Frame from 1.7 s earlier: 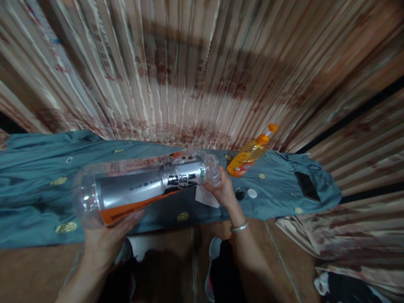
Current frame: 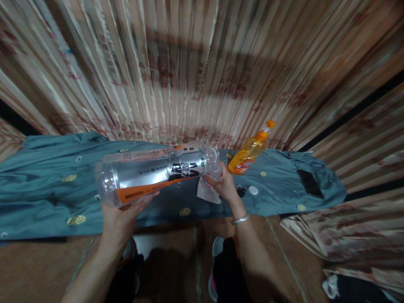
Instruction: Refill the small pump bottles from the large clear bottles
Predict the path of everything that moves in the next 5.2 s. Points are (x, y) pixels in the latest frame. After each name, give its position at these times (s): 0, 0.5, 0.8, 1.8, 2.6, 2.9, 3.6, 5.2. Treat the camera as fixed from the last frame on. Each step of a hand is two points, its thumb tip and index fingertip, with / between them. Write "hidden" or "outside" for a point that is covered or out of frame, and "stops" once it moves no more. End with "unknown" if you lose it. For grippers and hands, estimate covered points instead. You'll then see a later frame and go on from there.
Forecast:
left hand: (152, 196)/(143, 182) (150, 196)/(137, 176) (150, 196)/(136, 180) (152, 194)/(137, 181) (149, 195)/(132, 171) (149, 195)/(134, 178) (149, 194)/(130, 170) unknown

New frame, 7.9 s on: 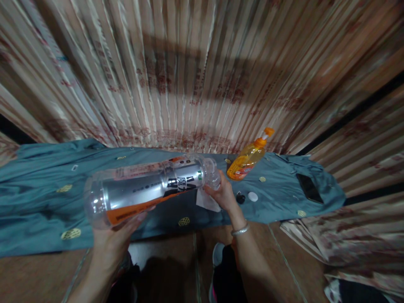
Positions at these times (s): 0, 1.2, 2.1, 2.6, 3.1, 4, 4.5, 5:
left hand: (146, 210)/(131, 188) (145, 211)/(140, 200) (145, 212)/(138, 195) (148, 212)/(144, 201) (146, 215)/(139, 202) (144, 214)/(137, 198) (146, 215)/(131, 193) (144, 213)/(131, 191)

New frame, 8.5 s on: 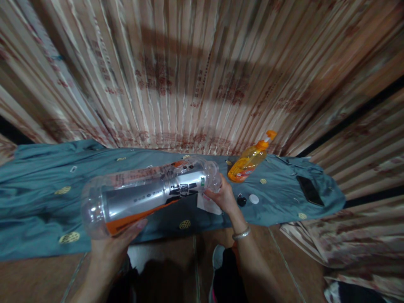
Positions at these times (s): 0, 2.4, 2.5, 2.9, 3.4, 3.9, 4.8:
large clear bottle with silver and orange label: (147, 195) (152, 194) (150, 195) (148, 194) (150, 187) (152, 185) (148, 188)
left hand: (144, 218)/(134, 204) (144, 214)/(126, 193) (145, 214)/(127, 191) (140, 217)/(130, 197) (140, 213)/(135, 194) (130, 210)/(126, 187) (127, 209)/(109, 177)

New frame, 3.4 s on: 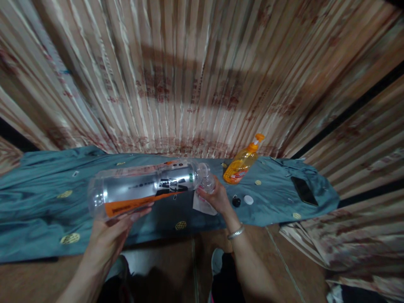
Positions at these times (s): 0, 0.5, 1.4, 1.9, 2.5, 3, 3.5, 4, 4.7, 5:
left hand: (137, 211)/(133, 195) (127, 207)/(124, 188) (124, 205)/(109, 178) (122, 207)/(113, 182) (125, 207)/(114, 184) (128, 207)/(115, 178) (130, 210)/(118, 181) (129, 210)/(121, 188) (132, 210)/(121, 186) (130, 210)/(121, 185)

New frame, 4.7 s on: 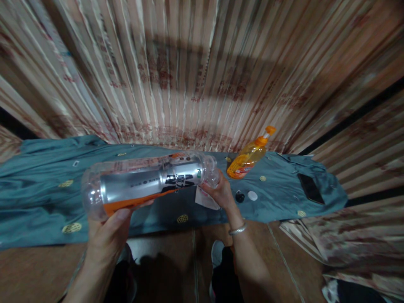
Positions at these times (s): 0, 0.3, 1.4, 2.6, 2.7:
left hand: (131, 204)/(119, 178) (129, 204)/(119, 176) (130, 203)/(115, 171) (128, 203)/(102, 166) (129, 203)/(106, 167)

